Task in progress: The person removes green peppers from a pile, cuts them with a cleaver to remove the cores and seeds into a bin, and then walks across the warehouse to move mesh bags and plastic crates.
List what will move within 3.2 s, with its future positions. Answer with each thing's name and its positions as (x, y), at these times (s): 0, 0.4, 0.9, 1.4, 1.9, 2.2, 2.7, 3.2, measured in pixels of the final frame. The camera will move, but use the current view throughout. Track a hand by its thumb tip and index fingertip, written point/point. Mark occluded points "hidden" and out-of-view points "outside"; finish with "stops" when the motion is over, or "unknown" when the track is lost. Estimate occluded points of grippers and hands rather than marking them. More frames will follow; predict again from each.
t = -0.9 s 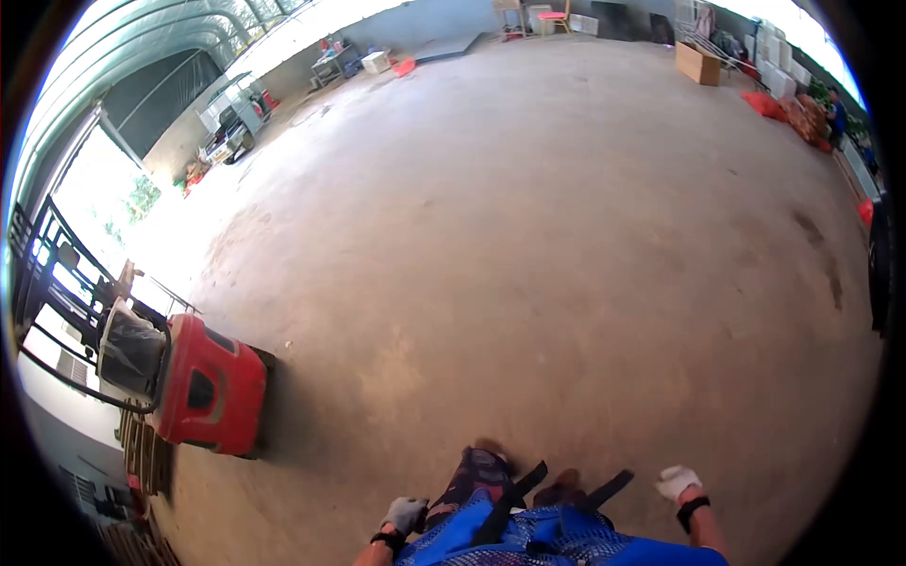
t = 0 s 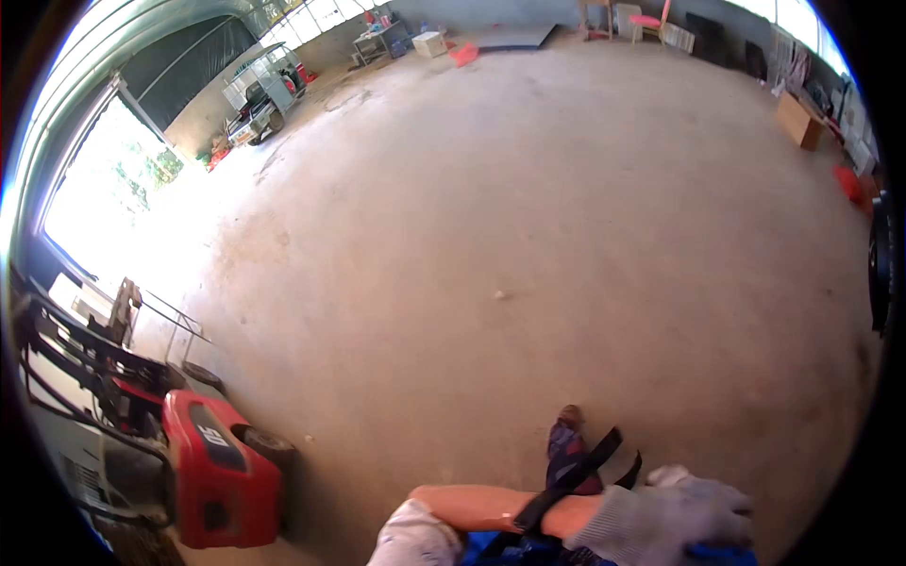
left hand: outside/(735, 535) (527, 178)/(564, 170) (415, 105)/(429, 104) (394, 58)/(403, 59) (359, 44)/(362, 45) (366, 44)/(368, 45) (351, 35)/(355, 35) (352, 35)/(355, 35)
right hand: (645, 491)/(651, 486) (580, 277)/(590, 278) (500, 211)/(508, 212) (455, 112)/(459, 111) (403, 107)/(409, 108) (406, 100)/(410, 101) (374, 59)/(377, 59) (400, 60)/(404, 63)

